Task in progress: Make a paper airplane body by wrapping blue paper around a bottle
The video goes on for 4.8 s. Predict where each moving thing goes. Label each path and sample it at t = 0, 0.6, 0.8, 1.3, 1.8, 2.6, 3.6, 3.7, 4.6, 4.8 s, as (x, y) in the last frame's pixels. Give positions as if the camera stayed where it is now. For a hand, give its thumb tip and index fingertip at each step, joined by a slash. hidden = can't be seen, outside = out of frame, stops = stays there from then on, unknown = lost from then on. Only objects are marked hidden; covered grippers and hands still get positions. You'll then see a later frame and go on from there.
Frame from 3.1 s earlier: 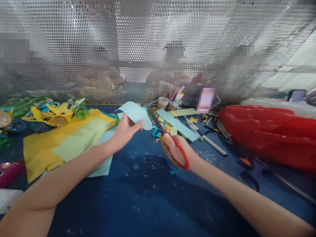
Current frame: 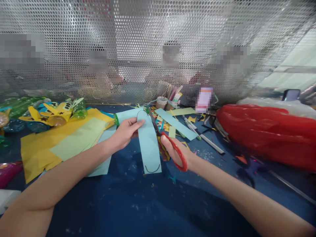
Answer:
light blue paper strip with rounded ends: (149, 142) (152, 143) (152, 143) (151, 142) (145, 133) (149, 146) (154, 150) (156, 155) (147, 141) (149, 143)
scissors with red and yellow handles: (163, 138) (164, 138) (163, 137) (162, 135) (164, 133) (167, 130) (190, 121) (188, 121) (176, 125) (173, 126)
left hand: (147, 120)/(148, 124) (149, 122)/(150, 126) (148, 121)/(150, 125) (149, 122)/(149, 126) (137, 116)/(138, 116) (156, 134)/(154, 136) (161, 148)/(160, 146) (164, 153)/(164, 151) (154, 137)/(153, 136) (155, 138)/(153, 139)

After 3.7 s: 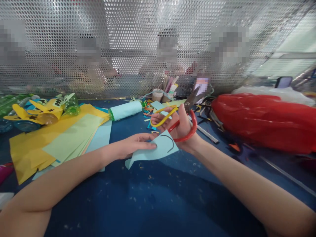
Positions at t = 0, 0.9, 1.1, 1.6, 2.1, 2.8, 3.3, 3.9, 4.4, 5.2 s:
light blue paper strip with rounded ends: (152, 149) (143, 135) (144, 137) (145, 143) (145, 143) (142, 136) (139, 135) (140, 136) stops
scissors with red and yellow handles: (183, 112) (172, 117) (169, 118) (165, 122) (166, 121) (172, 116) (162, 125) (157, 129) stops
left hand: (160, 146)/(160, 144) (149, 130)/(149, 130) (150, 132)/(149, 132) (153, 136)/(152, 136) (153, 137)/(152, 137) (147, 125)/(146, 123) (142, 118)/(140, 118) (143, 118)/(143, 122) stops
right hand: (181, 100)/(165, 111) (152, 130)/(157, 127) (151, 133)/(157, 128) (152, 139)/(159, 132) (153, 137)/(160, 133) (161, 117)/(166, 117) (154, 124)/(160, 136) (150, 133)/(160, 141) (150, 134)/(157, 142) (151, 131)/(160, 144)

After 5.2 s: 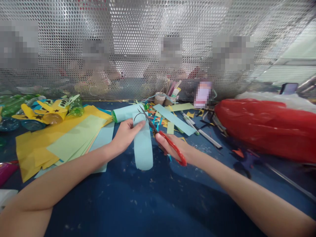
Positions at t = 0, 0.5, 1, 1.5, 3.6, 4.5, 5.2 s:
light blue paper strip with rounded ends: (143, 140) (146, 142) (145, 140) (141, 138) (131, 128) (120, 125) (125, 128)
left hand: (146, 121)/(145, 127) (147, 122)/(147, 126) (147, 122)/(148, 125) (145, 119)/(146, 124) (157, 134)/(154, 139) (137, 119)/(142, 132) (140, 125)/(144, 145)

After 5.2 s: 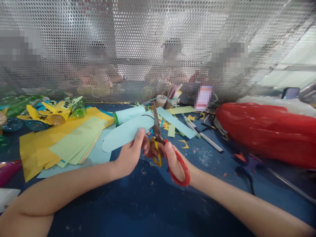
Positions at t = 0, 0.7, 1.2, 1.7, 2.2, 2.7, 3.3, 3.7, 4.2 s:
light blue paper strip with rounded ends: (127, 130) (126, 130) (126, 123) (129, 118) (129, 117) (127, 114) (126, 113) (130, 113) (132, 115)
left hand: (142, 128)/(146, 147) (142, 127)/(145, 146) (139, 123)/(144, 133) (137, 121)/(139, 132) (134, 119)/(133, 134) (133, 119)/(132, 131) (130, 116)/(130, 126) (132, 113)/(131, 121) (139, 116)/(137, 126)
right hand: (164, 140)/(152, 157) (163, 138)/(161, 158) unknown

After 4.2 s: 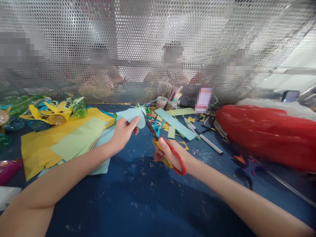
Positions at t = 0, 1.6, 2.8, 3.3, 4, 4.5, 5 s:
light blue paper strip with rounded ends: (132, 115) (137, 119) (139, 152) (139, 142) (144, 140) (146, 141) (150, 141)
scissors with red and yellow handles: (159, 140) (162, 135) (171, 125) (173, 126) (163, 138) stops
left hand: (139, 117)/(137, 127) (145, 121)/(143, 131) (143, 124)/(153, 147) (147, 126)/(147, 128) (147, 123)/(147, 126) (147, 123)/(148, 126) (149, 125)/(149, 128)
right hand: (157, 137)/(161, 159) (156, 133)/(163, 152) (158, 135)/(160, 134) (173, 119)/(161, 132) (158, 133)/(163, 150) stops

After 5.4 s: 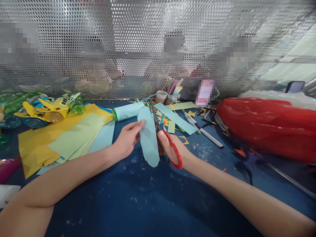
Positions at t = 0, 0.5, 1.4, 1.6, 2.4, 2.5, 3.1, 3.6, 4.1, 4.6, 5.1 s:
light blue paper strip with rounded ends: (149, 136) (149, 136) (148, 136) (144, 136) (141, 135) (141, 135) (149, 128) (148, 129) (151, 133) (153, 131) (154, 129)
scissors with red and yellow handles: (161, 132) (161, 132) (161, 131) (163, 129) (166, 126) (173, 128) stops
left hand: (148, 120)/(148, 124) (147, 120)/(148, 125) (147, 119)/(148, 124) (145, 119)/(146, 123) (135, 120)/(138, 125) (136, 121)/(139, 126) (143, 124)/(148, 130) (149, 131)/(151, 133) (151, 134)/(154, 136) (154, 139)/(153, 137) (153, 137)/(152, 138)

